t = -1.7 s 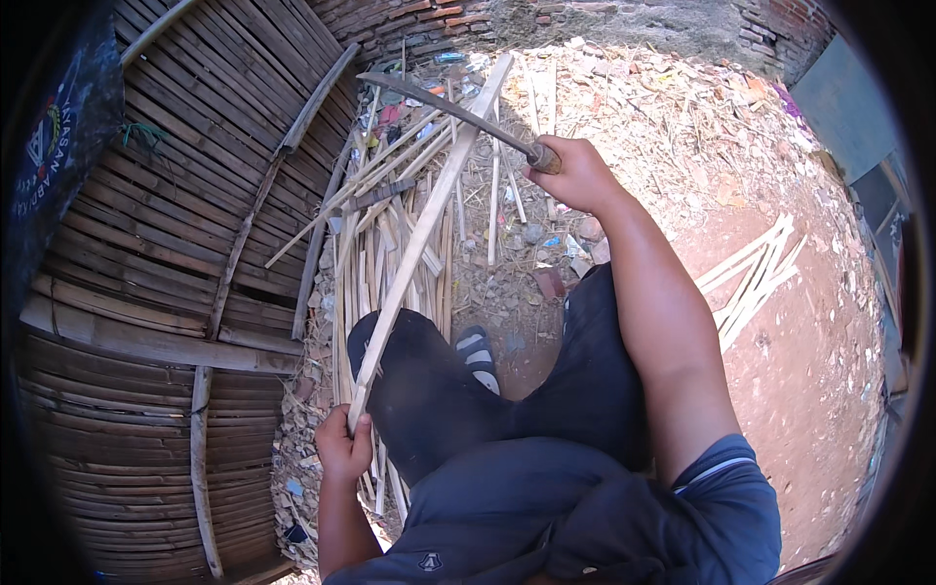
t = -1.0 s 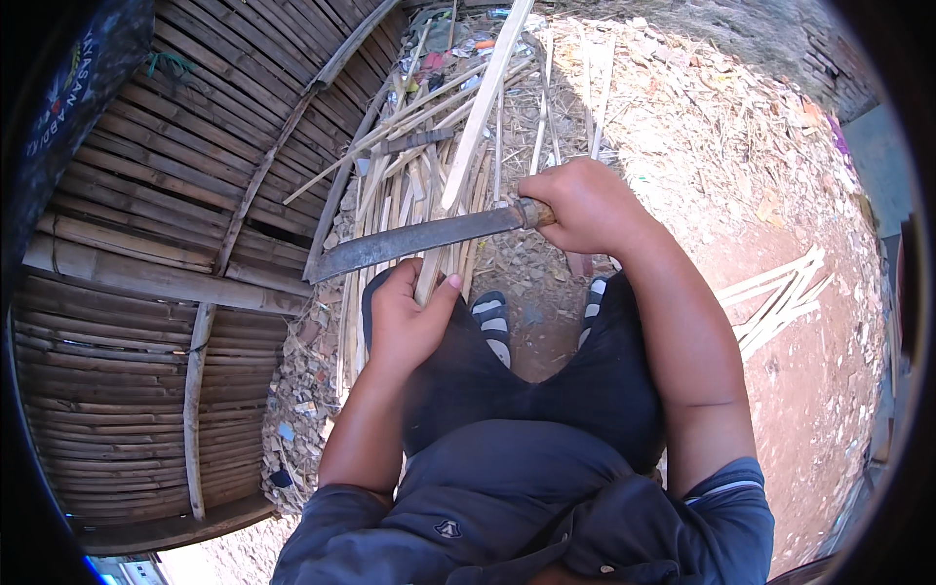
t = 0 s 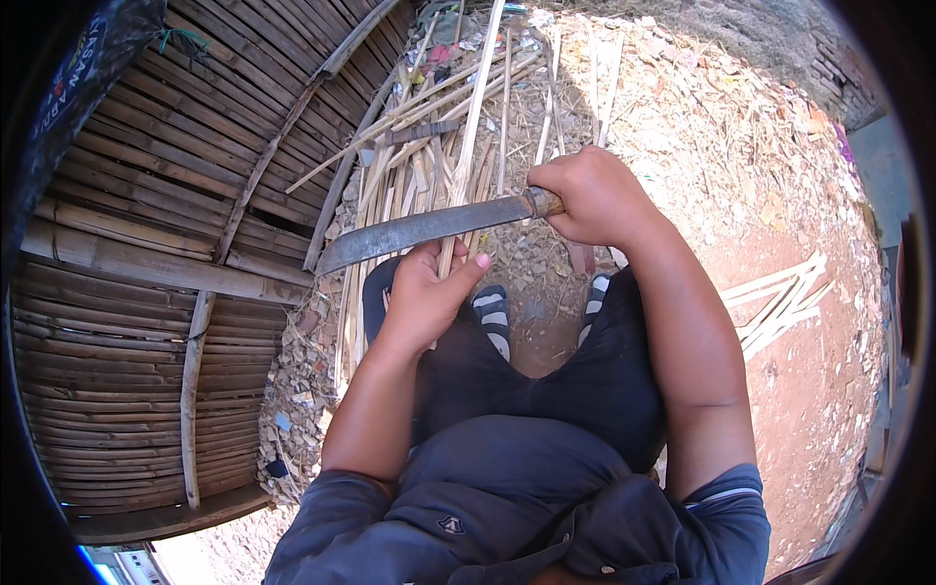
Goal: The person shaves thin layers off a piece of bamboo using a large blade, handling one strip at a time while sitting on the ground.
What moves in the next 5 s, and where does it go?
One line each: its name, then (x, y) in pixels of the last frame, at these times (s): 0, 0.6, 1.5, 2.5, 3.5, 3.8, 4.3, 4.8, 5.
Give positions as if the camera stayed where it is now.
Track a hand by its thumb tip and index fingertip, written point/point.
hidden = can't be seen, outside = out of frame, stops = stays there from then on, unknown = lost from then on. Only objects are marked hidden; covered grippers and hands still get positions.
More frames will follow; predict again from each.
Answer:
large curved machete: (442, 222) (459, 180) (450, 213) (447, 194) (477, 129) (456, 188) (455, 177) (457, 156) (476, 126)
long pale bamboo strip: (469, 137) (484, 146) (478, 151) (484, 149) (478, 148) (479, 149) (457, 151) (444, 146) (450, 154)
left hand: (484, 253)/(465, 253) (483, 279)/(465, 280) (473, 289)/(450, 290) (463, 291)/(442, 290) (436, 271)/(411, 266) (429, 281)/(406, 277) (396, 306)/(377, 303) (389, 314)/(374, 310) (402, 324)/(394, 323)
right hand: (557, 205)/(547, 189) (574, 184)/(560, 162) (566, 201)/(558, 183) (570, 195)/(555, 176) (580, 173)/(571, 148) (573, 191)/(562, 168) (574, 190)/(563, 171) (569, 176)/(562, 153) (571, 170)/(569, 146)

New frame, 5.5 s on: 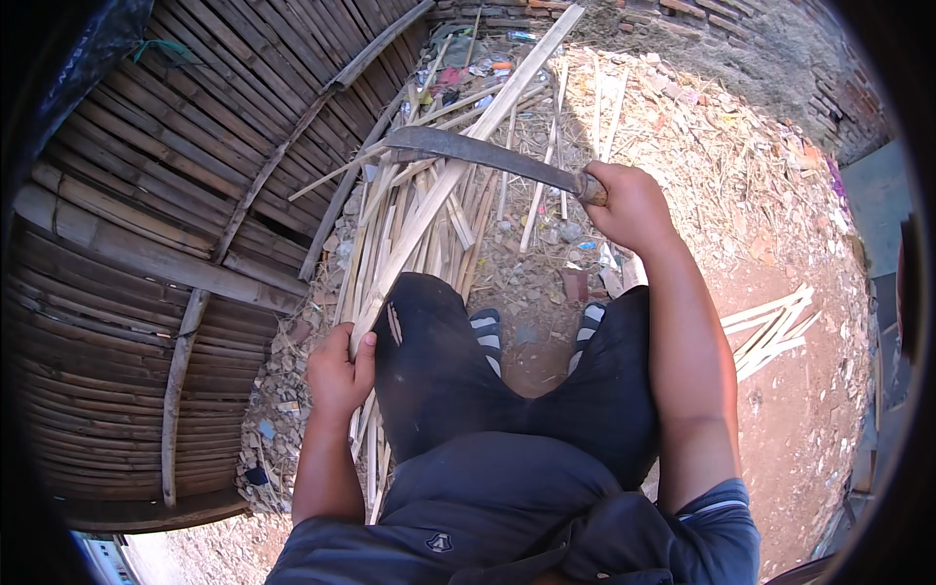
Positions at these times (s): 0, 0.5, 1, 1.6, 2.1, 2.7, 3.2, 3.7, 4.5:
large curved machete: (494, 156) (489, 168) (512, 140) (536, 123) (560, 110) (489, 163) (438, 240) (446, 238) (549, 112)
long pale bamboo strip: (452, 173) (434, 175) (432, 168) (444, 197) (435, 208) (424, 196) (437, 199) (448, 198) (432, 209)
left hand: (369, 334)/(356, 331) (349, 328)/(329, 324) (347, 329)/(328, 326) (339, 346)/(322, 342) (328, 358)/(312, 353) (329, 348)/(314, 346) (341, 344)/(324, 340) (349, 344)/(332, 341) (327, 361)/(312, 357)
right hand: (591, 203)/(586, 181) (590, 205)/(588, 190) (601, 194)/(598, 171) (610, 187)/(609, 165) (617, 178)/(622, 163) (586, 202)/(582, 184) (545, 233)/(542, 220) (549, 227)/(550, 214) (599, 184)/(606, 163)

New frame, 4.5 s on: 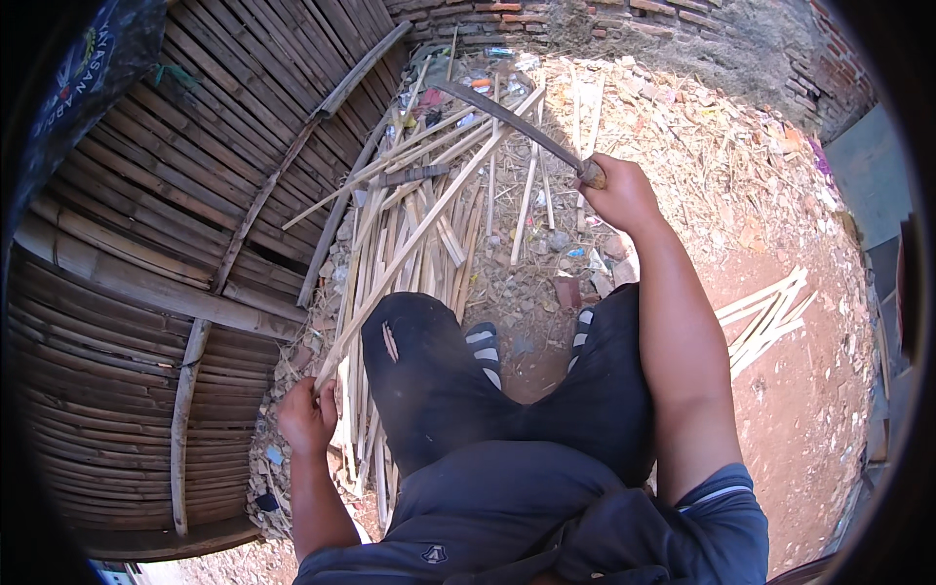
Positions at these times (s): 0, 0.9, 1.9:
large curved machete: (524, 126) (448, 239) (476, 166)
long pale bamboo strip: (420, 230) (447, 224) (453, 209)
left hand: (329, 383)/(314, 380) (343, 381)/(328, 376) (354, 374)/(340, 368)
right hand: (577, 191)/(584, 170) (550, 231)/(543, 212) (565, 203)/(567, 186)

